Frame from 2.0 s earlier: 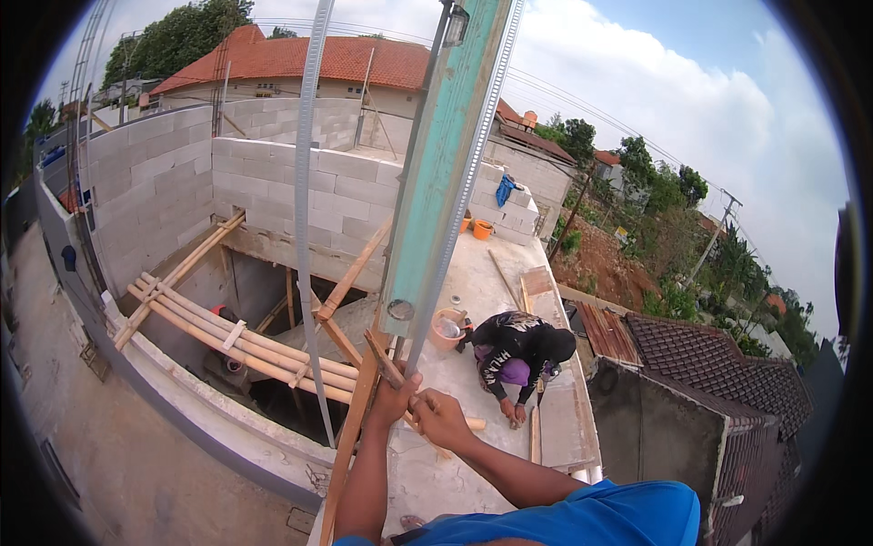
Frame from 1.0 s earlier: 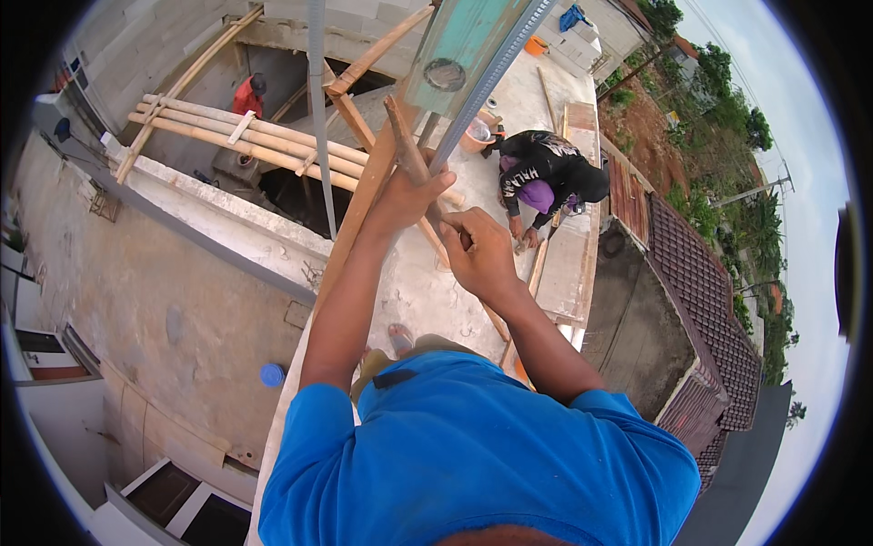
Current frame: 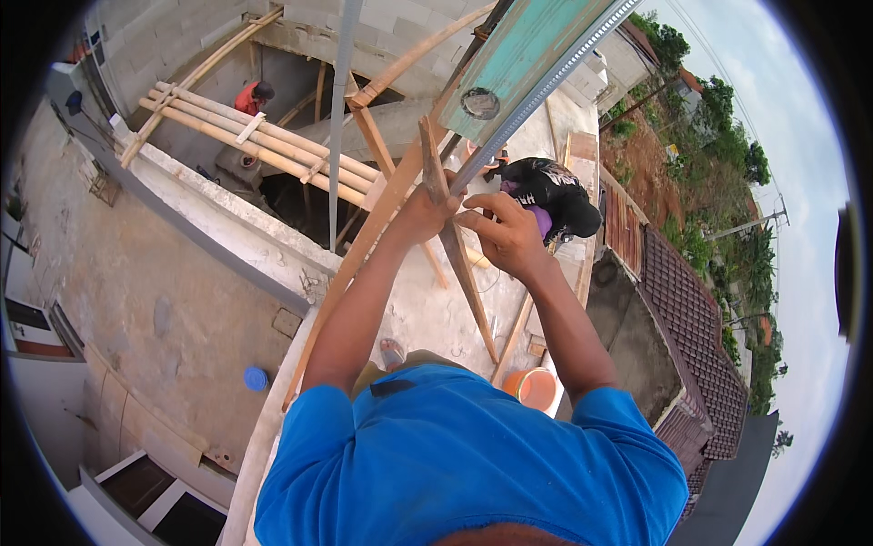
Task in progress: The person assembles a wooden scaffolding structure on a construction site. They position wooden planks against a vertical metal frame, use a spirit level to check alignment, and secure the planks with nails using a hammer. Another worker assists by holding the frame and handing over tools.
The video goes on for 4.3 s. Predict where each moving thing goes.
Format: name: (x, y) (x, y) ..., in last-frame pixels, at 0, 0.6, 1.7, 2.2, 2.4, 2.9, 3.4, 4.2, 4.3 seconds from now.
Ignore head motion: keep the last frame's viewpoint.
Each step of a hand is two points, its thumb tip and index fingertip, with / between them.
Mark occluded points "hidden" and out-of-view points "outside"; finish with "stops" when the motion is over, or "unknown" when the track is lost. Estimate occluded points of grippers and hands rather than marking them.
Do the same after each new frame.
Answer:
left hand: (460, 199)/(459, 191) (437, 198)/(457, 184) (447, 194)/(450, 179) (448, 196)/(452, 185) (451, 200)/(454, 187) (452, 208)/(454, 189) (450, 215)/(445, 183) stops
right hand: (475, 224)/(464, 212) (477, 223)/(472, 216) (476, 223)/(462, 215) (475, 224)/(464, 218) (476, 225)/(469, 222) (480, 222)/(467, 216) (477, 226)/(461, 211) (464, 212)/(475, 173) (460, 207)/(473, 171)

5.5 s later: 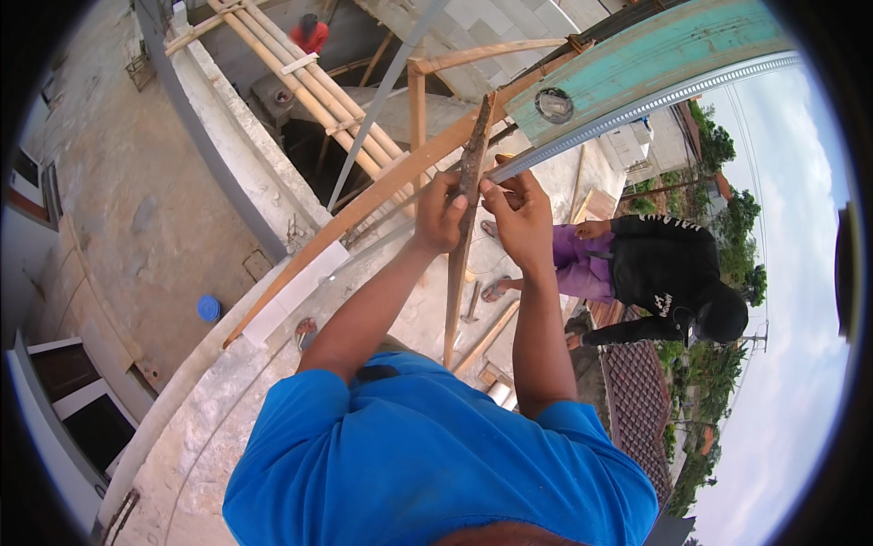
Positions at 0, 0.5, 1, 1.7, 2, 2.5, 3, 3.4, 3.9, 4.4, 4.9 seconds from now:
left hand: (461, 196)/(465, 178) (461, 194)/(460, 177) (462, 197)/(458, 174) (471, 209)/(461, 172) (480, 197)/(484, 171) (490, 187)/(492, 178) (493, 199)/(495, 186) (494, 203)/(492, 190) (488, 196)/(487, 183) stops
right hand: (486, 183)/(496, 168) (461, 238)/(467, 243) (507, 223)/(503, 221) (485, 220)/(489, 210) (488, 219)/(493, 214) (486, 220)/(494, 216) (491, 233)/(500, 227) (481, 232)/(493, 224) (478, 221)/(490, 215) (482, 214)/(485, 212) (477, 217)/(480, 216)

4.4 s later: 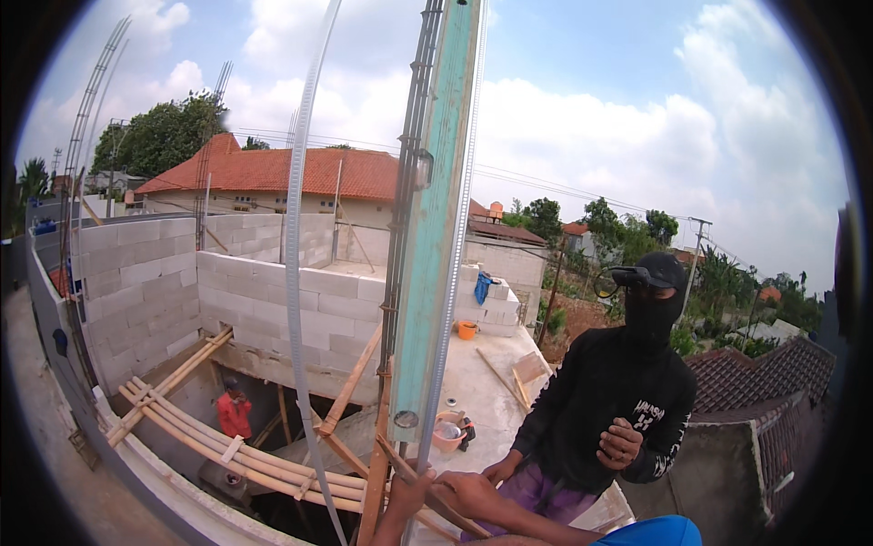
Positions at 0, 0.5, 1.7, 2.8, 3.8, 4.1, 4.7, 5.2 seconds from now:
right hand: (436, 489)/(438, 485) (435, 493)/(438, 490) (456, 498)/(446, 494) (445, 496)/(439, 493) stops

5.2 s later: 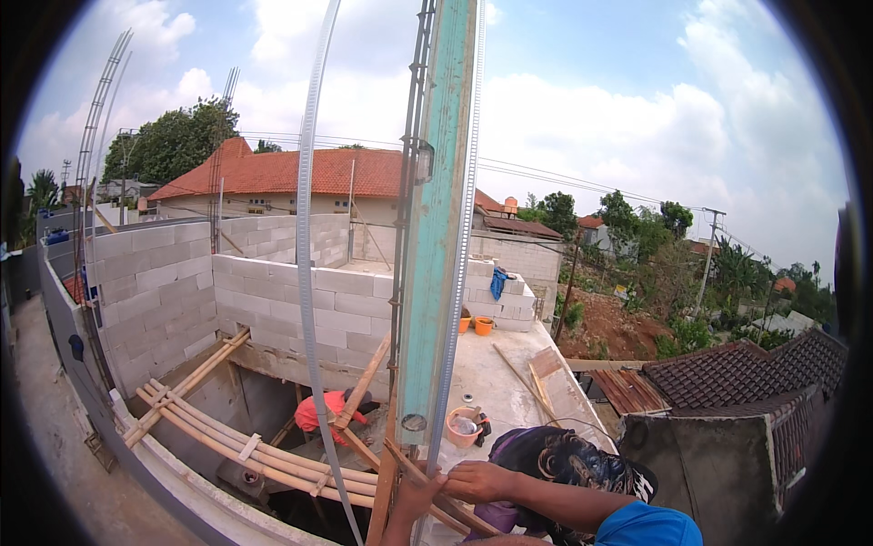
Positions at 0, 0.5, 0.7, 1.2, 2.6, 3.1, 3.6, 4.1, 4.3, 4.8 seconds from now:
right hand: (451, 492)/(449, 488) (450, 492)/(448, 488) (450, 492)/(448, 487) (453, 492)/(448, 484) (476, 66)/(458, 70) stops

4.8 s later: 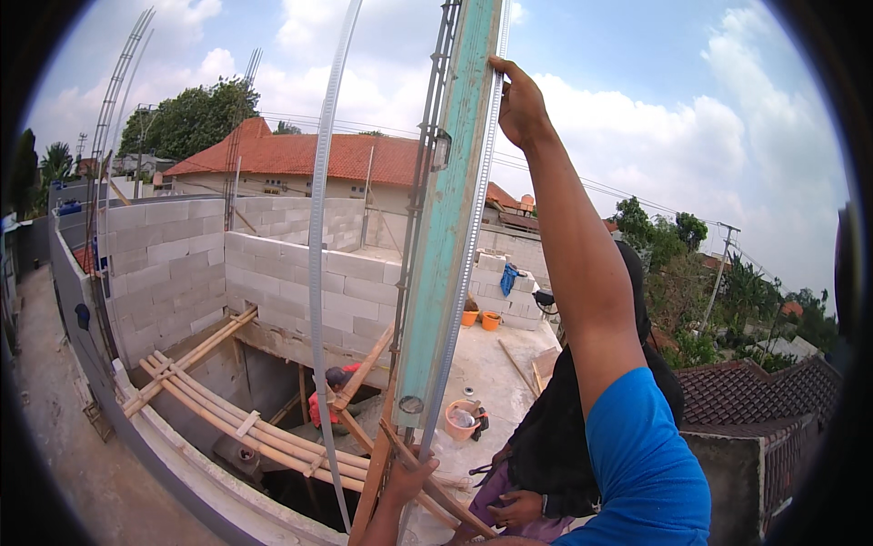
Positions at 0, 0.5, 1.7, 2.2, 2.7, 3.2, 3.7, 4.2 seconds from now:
right hand: (497, 60)/(479, 62) (496, 59)/(479, 62) (492, 58)/(478, 60) (530, 7)/(526, 18) (483, 391)/(473, 361) (440, 481)/(439, 469) (442, 474)/(438, 466) (437, 463)/(438, 462)

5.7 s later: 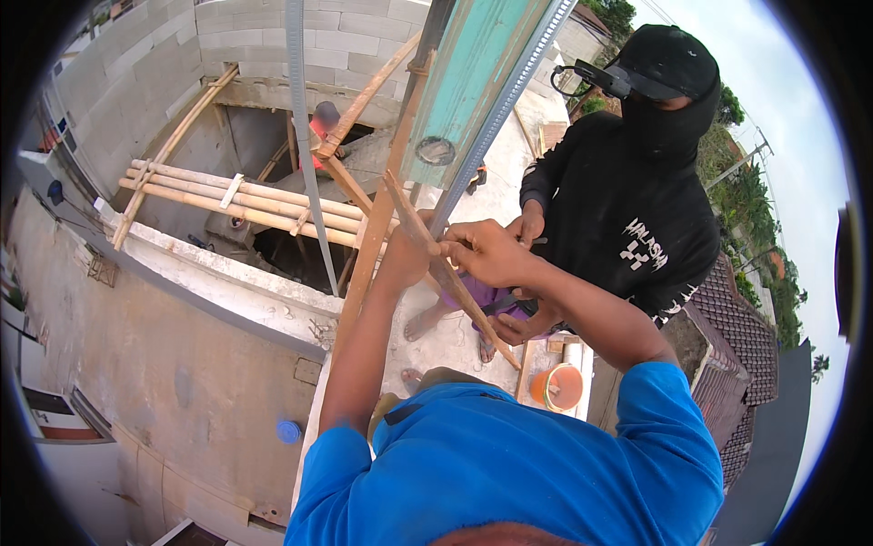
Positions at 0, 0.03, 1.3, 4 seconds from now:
thin wooden brace stick: (442, 272) (443, 270) (437, 253) (443, 264)
left hand: (449, 241)/(442, 216) (446, 241)/(439, 215) (438, 221)/(435, 206) (437, 243)/(427, 209)

